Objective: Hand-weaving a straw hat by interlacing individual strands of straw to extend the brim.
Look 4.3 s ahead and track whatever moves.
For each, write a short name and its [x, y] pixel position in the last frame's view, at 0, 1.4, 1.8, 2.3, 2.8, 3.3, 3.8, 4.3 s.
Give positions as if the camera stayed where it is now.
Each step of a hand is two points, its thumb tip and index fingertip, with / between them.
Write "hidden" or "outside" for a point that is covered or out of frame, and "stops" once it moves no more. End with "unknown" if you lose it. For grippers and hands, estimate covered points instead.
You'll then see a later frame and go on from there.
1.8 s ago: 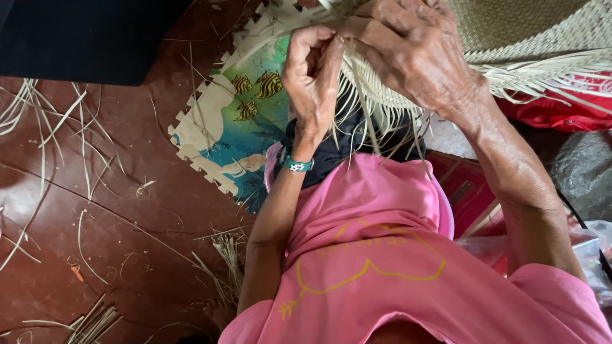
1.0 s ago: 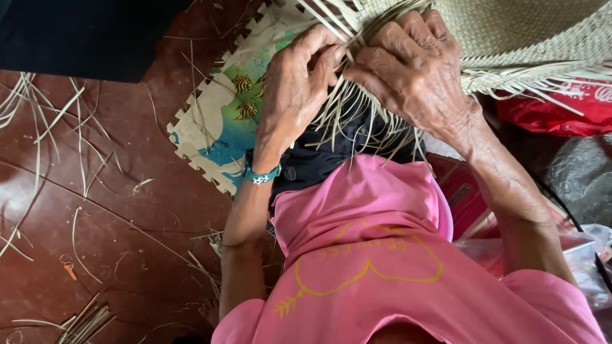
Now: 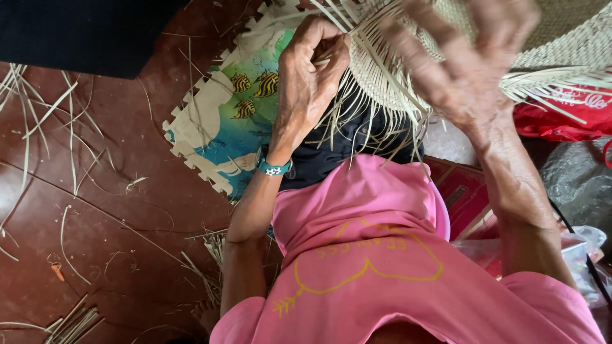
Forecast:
left hand: [347, 46]/[341, 46] [349, 42]/[348, 38] [356, 51]/[354, 43] [357, 48]/[355, 30] [361, 45]/[359, 40] [365, 56]/[356, 36] [373, 48]/[360, 53] [350, 52]/[351, 40]
right hand: [392, 25]/[380, 12] [363, 44]/[355, 39] [360, 26]/[352, 26] [361, 31]/[363, 12] [372, 38]/[366, 33] [369, 52]/[364, 22] [354, 88]/[364, 69] [353, 72]/[368, 62]

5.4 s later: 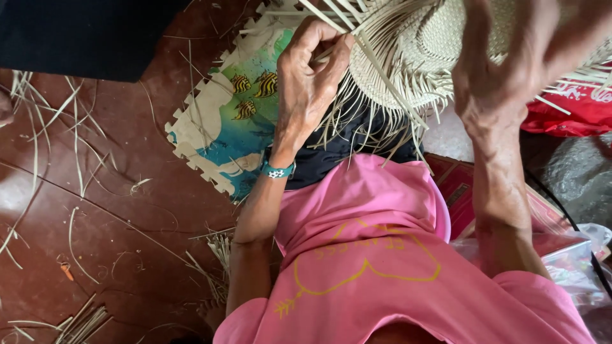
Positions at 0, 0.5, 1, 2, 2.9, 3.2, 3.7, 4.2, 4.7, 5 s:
partly woven straw hat: [478, 40] [479, 42] [476, 42] [482, 44] [482, 44] [480, 44] [483, 45] [491, 44] [489, 42] [478, 37]
left hand: [352, 44]/[344, 48] [350, 47]/[343, 41] [343, 51]/[349, 37] [351, 53]/[352, 43] [357, 56]/[353, 32] [357, 63]/[360, 33] [360, 53]/[358, 38] [363, 47]/[359, 29] [362, 57]/[346, 44] [367, 49]/[354, 50]
right hand: outside [358, 48]/[335, 35] [353, 49]/[344, 43] [365, 41]/[356, 33] [359, 40]/[358, 20] [355, 44]/[352, 26] [362, 45]/[367, 40] [369, 49]/[364, 25] [376, 53]/[363, 37] [349, 93]/[333, 92]

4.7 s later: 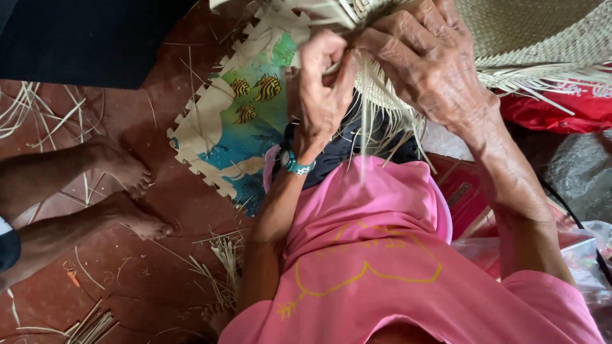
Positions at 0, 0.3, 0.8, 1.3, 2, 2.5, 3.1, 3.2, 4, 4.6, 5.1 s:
partly woven straw hat: [484, 40] [473, 34] [474, 36] [471, 35] [472, 37] [476, 36] [471, 39] [470, 39] [465, 40] [473, 39] [474, 40]
left hand: [357, 56]/[340, 44] [361, 49]/[348, 50] [336, 48]/[336, 42] [338, 53]/[336, 26] [344, 48]/[343, 42] [342, 44]/[335, 45] [337, 50]/[330, 31] [336, 50]/[329, 27] [334, 49]/[332, 46] [339, 52]/[340, 47] [341, 53]/[340, 43]
right hand: [370, 53]/[357, 37] [345, 93]/[328, 93] [345, 72]/[354, 60] [341, 60]/[350, 51] [351, 46]/[357, 38] [363, 26]/[369, 19] [348, 43]/[321, 19] [345, 41]/[319, 16] [335, 40]/[335, 13] [343, 29]/[332, 26] [345, 44]/[350, 31]

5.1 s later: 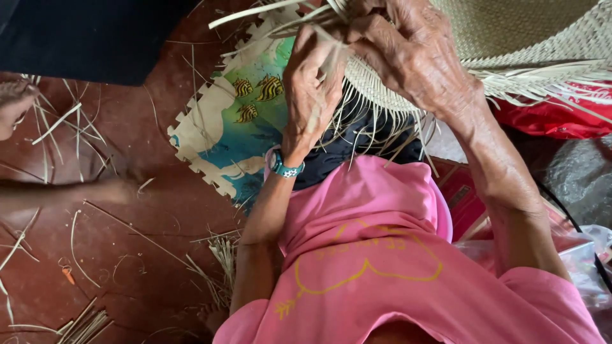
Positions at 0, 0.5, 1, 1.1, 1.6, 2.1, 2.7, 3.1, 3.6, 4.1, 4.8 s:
left hand: [345, 54]/[344, 44] [355, 46]/[351, 37] [354, 56]/[346, 41] [353, 53]/[339, 37] [342, 44]/[337, 49] [338, 47]/[340, 35] [351, 47]/[343, 44] [351, 45]/[337, 44] [342, 50]/[336, 37] [342, 46]/[340, 40] [346, 43]/[344, 32]
right hand: [349, 45]/[355, 32] [362, 49]/[356, 41] [358, 49]/[347, 28] [361, 46]/[354, 38] [357, 61]/[357, 52] [343, 53]/[354, 44] [360, 28]/[370, 24] [357, 44]/[340, 32] [352, 44]/[329, 13] [352, 50]/[344, 46] [360, 48]/[346, 41]

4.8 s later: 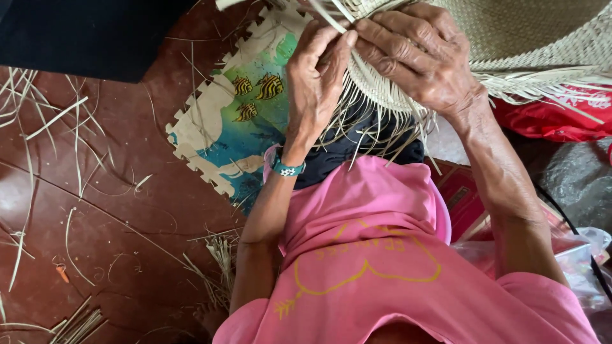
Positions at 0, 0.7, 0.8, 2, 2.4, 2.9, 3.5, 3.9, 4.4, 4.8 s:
left hand: [352, 40]/[350, 29] [359, 50]/[356, 42] [360, 49]/[357, 40] [355, 49]/[351, 42] [362, 46]/[351, 47] [350, 42]/[345, 40] [338, 50]/[339, 35] [342, 47]/[340, 38] [349, 44]/[343, 45] [344, 49]/[348, 36]
right hand: [367, 46]/[353, 38] [362, 36]/[351, 7] [359, 35]/[361, 15] [368, 49]/[355, 17] [363, 42]/[371, 43] [369, 53]/[365, 44] [344, 70]/[357, 55] [364, 27]/[368, 23] [380, 37]/[356, 22] [351, 39]/[335, 16]

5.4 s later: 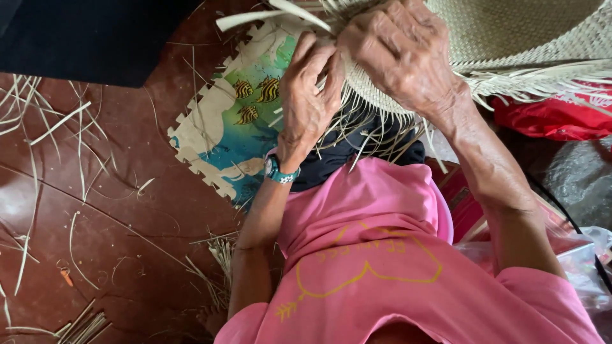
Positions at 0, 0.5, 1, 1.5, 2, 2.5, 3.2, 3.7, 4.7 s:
left hand: [340, 56]/[342, 50] [347, 52]/[345, 39] [349, 60]/[343, 44] [349, 52]/[346, 37] [353, 52]/[346, 41] [346, 62]/[341, 54] [345, 51]/[337, 43] [327, 52]/[327, 38] [342, 55]/[341, 49]
right hand: [341, 39]/[338, 25] [356, 44]/[345, 37] [347, 46]/[346, 27] [355, 51]/[352, 50] [350, 60]/[346, 26] [349, 61]/[340, 31] [354, 64]/[365, 57] [339, 69]/[345, 43] [378, 15]/[387, 10]

